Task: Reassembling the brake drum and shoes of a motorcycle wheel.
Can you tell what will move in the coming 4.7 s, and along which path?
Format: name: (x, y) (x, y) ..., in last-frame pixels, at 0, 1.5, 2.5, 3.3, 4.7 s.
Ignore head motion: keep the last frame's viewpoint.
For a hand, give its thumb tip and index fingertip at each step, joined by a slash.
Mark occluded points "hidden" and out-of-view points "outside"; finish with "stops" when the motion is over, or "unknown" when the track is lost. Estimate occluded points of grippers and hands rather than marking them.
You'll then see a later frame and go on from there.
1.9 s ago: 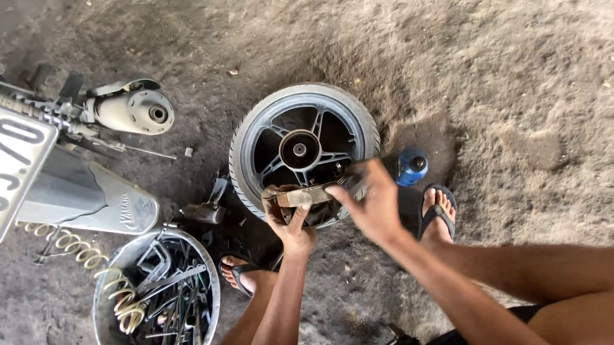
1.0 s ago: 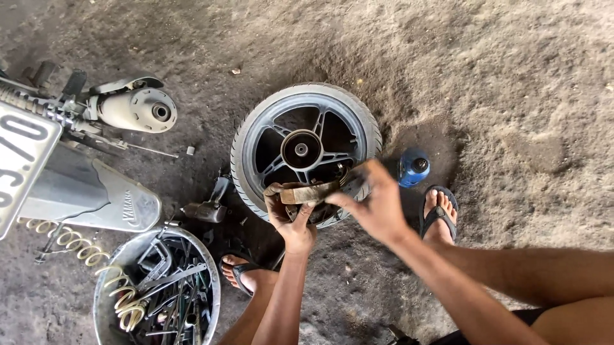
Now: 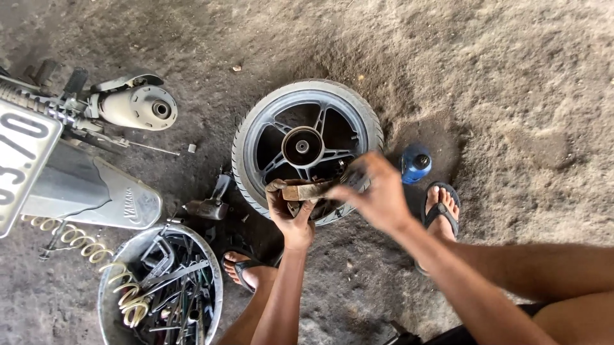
hacksaw blade: (338, 186) (332, 193) (351, 170) (345, 181) (334, 190)
left hand: (314, 194)/(283, 188) (318, 196)/(287, 192) (313, 194)/(285, 192) (315, 196)/(288, 192) (322, 194)/(299, 185)
right hand: (329, 190)/(347, 170) (325, 196)/(342, 179) (344, 176)/(362, 166) (339, 183)/(356, 168) (327, 195)/(344, 176)

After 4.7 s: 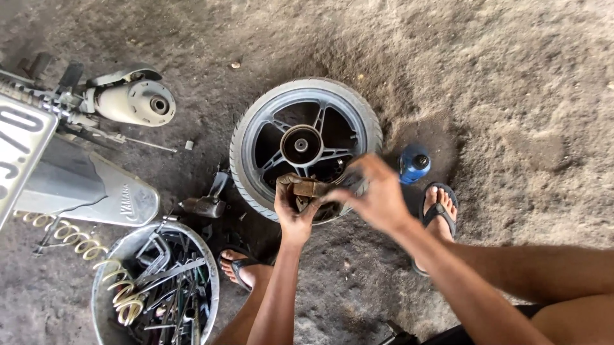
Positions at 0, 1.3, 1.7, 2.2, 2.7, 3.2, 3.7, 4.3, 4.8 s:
hacksaw blade: (335, 188) (346, 173) (326, 193) (348, 174) (343, 177) (319, 200) (348, 175) (347, 178) (356, 168)
left hand: (323, 193)/(300, 182) (316, 189)/(289, 182) (317, 191)/(288, 185) (316, 192)/(298, 180) (312, 194)/(292, 182) (311, 189)/(293, 174) (307, 189)/(287, 170) stops
right hand: (328, 193)/(345, 174) (339, 177)/(362, 164) (327, 193)/(344, 180) (339, 179)/(356, 167) (336, 182)/(355, 168) (323, 197)/(341, 181) (339, 179)/(358, 163) (340, 181)/(358, 166) (350, 171)/(367, 159)

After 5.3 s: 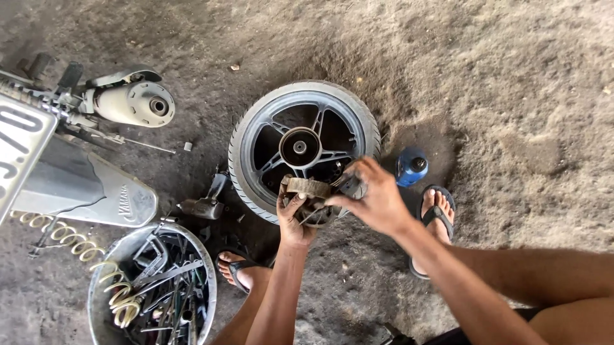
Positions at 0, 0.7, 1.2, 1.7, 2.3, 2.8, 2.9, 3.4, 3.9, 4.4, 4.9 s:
hacksaw blade: (332, 197) (352, 173) (339, 190) (343, 184) (336, 191) (347, 178) (338, 188) (345, 178) (326, 199) (346, 178) (358, 171)
left hand: (305, 185)/(294, 174) (309, 188)/(296, 170) (312, 192)/(300, 170) (329, 199)/(308, 178) (319, 194)/(299, 177) (319, 196)/(296, 184) (320, 196)/(296, 183) (315, 196)/(297, 186) (319, 197)/(292, 188) (314, 195)/(286, 192) (316, 197)/(293, 194)
right hand: (325, 198)/(344, 180) (350, 179)/(369, 160) (332, 194)/(350, 172) (335, 189)/(351, 171) (329, 194)/(349, 174) (344, 181)/(364, 164) (331, 193)/(351, 175) (346, 176)/(366, 162) (326, 198)/(346, 175) (335, 189)/(353, 174) (348, 175)/(367, 164)

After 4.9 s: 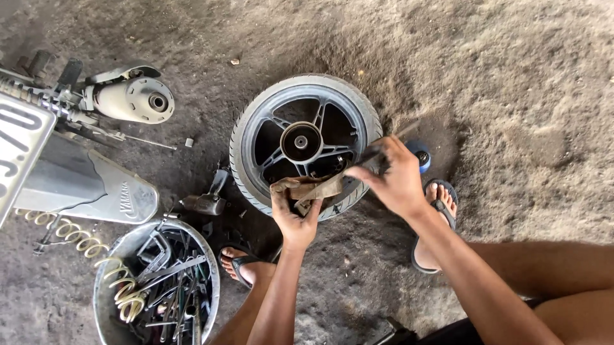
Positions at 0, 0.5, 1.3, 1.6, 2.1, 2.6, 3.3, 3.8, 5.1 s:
hacksaw blade: (357, 165) (322, 197) (346, 175) (351, 170) (343, 176) (328, 190) (348, 172) (328, 194) (355, 160)
left hand: (315, 192)/(291, 189) (318, 192)/(292, 184) (312, 192)/(290, 182) (313, 190)/(290, 182) (307, 186)/(282, 179) (318, 186)/(296, 169) (309, 181)/(293, 165) (307, 181)/(293, 167) (304, 184)/(291, 172)
right hand: (347, 170)/(366, 158) (326, 193)/(346, 174) (338, 178)/(362, 159) (347, 172)/(367, 159) (336, 182)/(355, 163) (327, 191)/(345, 173) (342, 175)/(359, 158) (328, 192)/(343, 170) (353, 162)/(376, 156)

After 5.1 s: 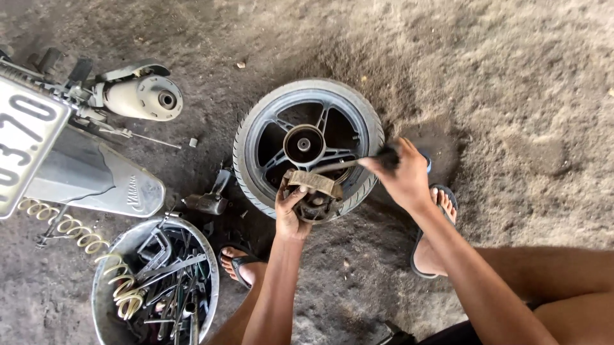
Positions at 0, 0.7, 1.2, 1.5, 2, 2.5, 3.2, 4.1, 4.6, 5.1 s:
brake shoe assembly: (314, 195) (266, 217) (272, 203) (259, 204) (267, 211) (281, 208) (293, 200) (310, 212) (313, 205) (309, 200)
hacksaw blade: (359, 162) (337, 284) stops
round black ribbed hub plate: (331, 171) (331, 171) (327, 177) (325, 177) (318, 176) (312, 179) stops
left hand: (308, 183)/(296, 171) (271, 216)/(260, 195) (275, 195)/(263, 187) (261, 206)/(251, 193) (267, 204)/(254, 198) (281, 203)/(271, 187) (285, 201)/(284, 194) (292, 199)/(297, 198) (301, 189)/(306, 191) (295, 184)/(303, 187)
right hand: (358, 163)/(380, 158) (349, 200)/(361, 200) (333, 169)/(342, 179) (340, 173)/(343, 183) (319, 186)/(326, 186) (293, 187)/(302, 199) (304, 201)/(309, 193) (311, 201)/(323, 202) (308, 195)/(322, 195) (300, 192)/(315, 193)

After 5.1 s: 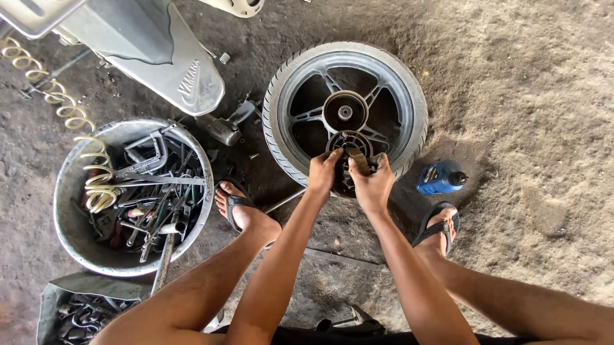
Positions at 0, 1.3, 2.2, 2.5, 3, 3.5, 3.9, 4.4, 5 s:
brake shoe assembly: (349, 171) (362, 160) (363, 153) (357, 178) (358, 180) (355, 172) (356, 177) (354, 177) (354, 160)
left hand: (340, 148)/(343, 155) (353, 155)/(358, 145) (366, 152)/(357, 143) (353, 182)/(347, 182) (356, 176)/(350, 173) (358, 163)/(357, 157) (359, 171)/(356, 161) (355, 157)/(359, 162) (337, 127)/(353, 131)
right hand: (349, 159)/(362, 166) (389, 139)/(392, 147) (368, 152)/(378, 155) (356, 180)/(366, 187) (364, 171)/(370, 178) (360, 161)/(365, 166) (362, 171)/(365, 171) (360, 170)/(365, 172) (359, 152)/(364, 156)

